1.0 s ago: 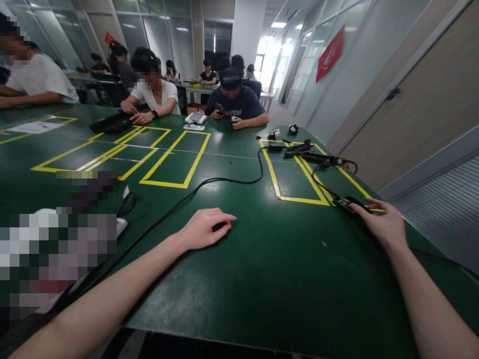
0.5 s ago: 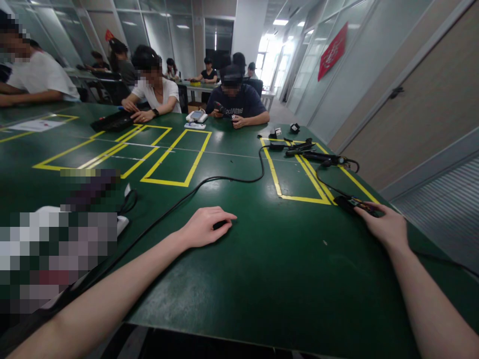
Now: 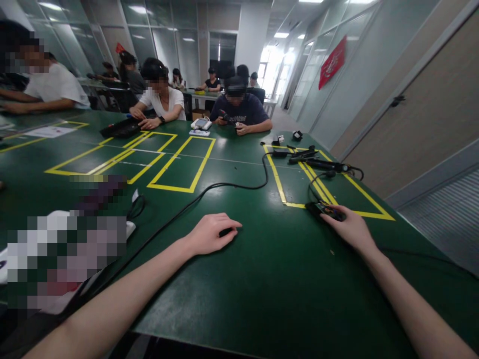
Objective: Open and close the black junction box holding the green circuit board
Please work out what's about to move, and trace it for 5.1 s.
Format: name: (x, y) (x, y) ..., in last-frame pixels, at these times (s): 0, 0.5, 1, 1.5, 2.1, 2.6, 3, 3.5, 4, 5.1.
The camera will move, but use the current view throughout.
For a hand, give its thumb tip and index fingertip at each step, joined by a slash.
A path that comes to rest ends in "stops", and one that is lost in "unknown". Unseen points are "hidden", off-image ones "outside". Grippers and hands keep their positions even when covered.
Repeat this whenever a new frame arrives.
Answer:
green circuit board with black power cord: (316, 233) (241, 259) (242, 253) (243, 257) (240, 255) (239, 243) (241, 236) (242, 235) (244, 245) (245, 247)
black junction box base: (316, 232) (241, 276) (242, 268) (242, 268) (242, 268) (242, 268) (242, 251) stops
left hand: (259, 233)/(265, 231) (272, 271)/(264, 251) (267, 273)/(268, 245) (264, 267)/(260, 247) (254, 249)/(257, 245) (253, 241)/(255, 241) (254, 234)/(250, 239) (254, 230)/(244, 236) (254, 231)/(240, 247) (256, 237)/(245, 249)

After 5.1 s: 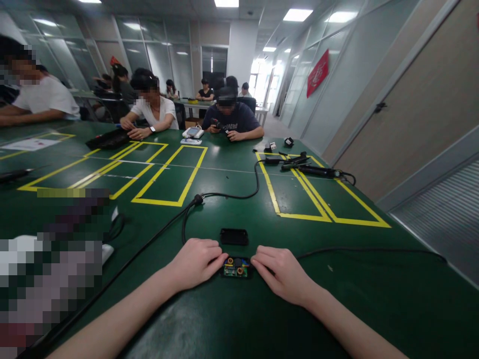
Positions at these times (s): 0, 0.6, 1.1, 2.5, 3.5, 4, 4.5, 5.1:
black junction box lid: (234, 236) (234, 236) (235, 245) (235, 264) (238, 263) (236, 262) (237, 261) (233, 265)
left hand: (248, 254)/(236, 268) (246, 251)/(244, 257) (255, 267)/(253, 261) (249, 290)/(248, 264) (256, 279)/(257, 260) (258, 275)/(260, 259) (258, 274)/(265, 255) (260, 280)/(269, 245)
right hand: (275, 261)/(276, 273) (275, 261)/(269, 252) (277, 261)/(265, 259) (276, 278)/(269, 273) (272, 282)/(264, 266) (269, 273)/(264, 262) (268, 274)/(259, 258) (269, 275)/(258, 270)

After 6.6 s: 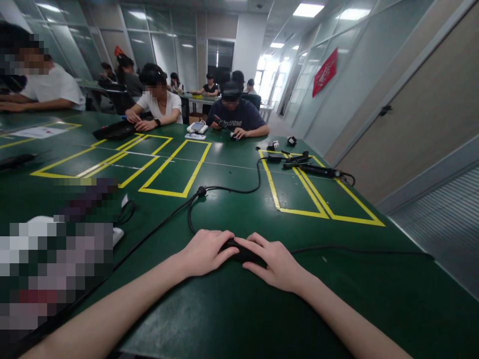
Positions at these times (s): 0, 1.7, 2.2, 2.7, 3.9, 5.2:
black junction box lid: (242, 251) hidden hidden (343, 207) hidden hidden
black junction box base: (241, 258) hidden hidden (330, 215) (328, 214) (326, 214)

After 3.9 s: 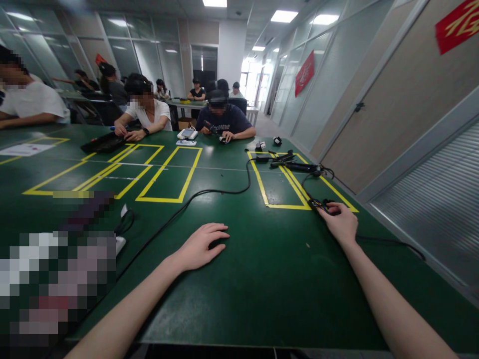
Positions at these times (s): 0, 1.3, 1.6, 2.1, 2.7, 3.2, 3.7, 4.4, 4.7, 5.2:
green circuit board with black power cord: (320, 205) (324, 205) (303, 207) (227, 268) (228, 264) (227, 251) (226, 253) (229, 250) (228, 247) (229, 261)
black junction box base: (317, 208) (315, 209) (297, 212) (222, 303) (222, 303) (221, 276) (227, 270) stops
right hand: (341, 205)/(348, 207) (346, 207)/(347, 203) (325, 212)/(325, 206) (252, 279)/(245, 266) (256, 272)/(250, 263) (256, 254)/(245, 245) (252, 257)/(246, 250) (264, 251)/(263, 248) (262, 246)/(265, 249) (262, 261)/(269, 264)

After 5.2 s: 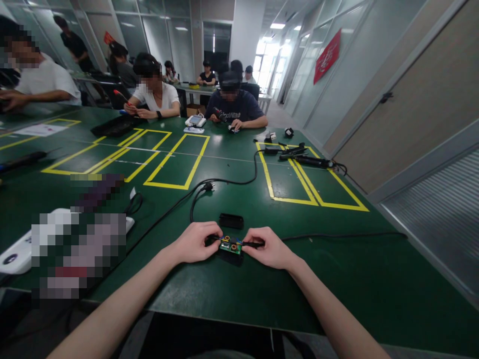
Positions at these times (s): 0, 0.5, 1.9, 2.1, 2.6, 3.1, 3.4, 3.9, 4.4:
black junction box lid: (231, 221) (231, 221) (231, 221) (231, 221) (231, 221) (234, 225) (232, 234) (234, 238) (237, 236)
black junction box base: (231, 256) (231, 257) (232, 242) (232, 243) (233, 242) (233, 242) (232, 247) (235, 246) (237, 244)
left hand: (240, 242)/(243, 243) (249, 264)/(245, 243) (243, 233)/(241, 240) (243, 234)/(242, 237) (242, 231)/(246, 220) (243, 233)/(249, 219) (243, 241)/(251, 234) stops
right hand: (264, 249)/(270, 251) (261, 262)/(268, 252) (264, 235)/(270, 242) (266, 237)/(269, 243) (265, 225)/(263, 220) (267, 229)/(263, 222) (264, 243)/(262, 235) (265, 249)/(263, 242) (259, 246)/(253, 235)

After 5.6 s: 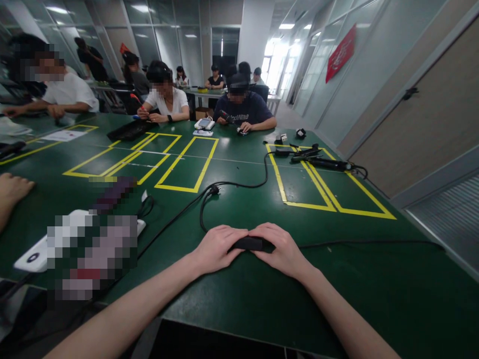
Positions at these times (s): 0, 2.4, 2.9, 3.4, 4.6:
green circuit board with black power cord: hidden (348, 209) (368, 207) hidden (247, 245)
black junction box lid: (252, 242) (359, 211) hidden hidden (249, 224)
black junction box base: (252, 248) (350, 216) (351, 213) hidden (248, 265)
left hand: (267, 248)/(274, 235) (269, 256)/(272, 251) (269, 255)/(269, 256) (268, 254)/(267, 257) (266, 257)/(273, 231)
right hand: (274, 247)/(270, 238) (392, 210)/(399, 210) (390, 207)/(404, 200) unknown

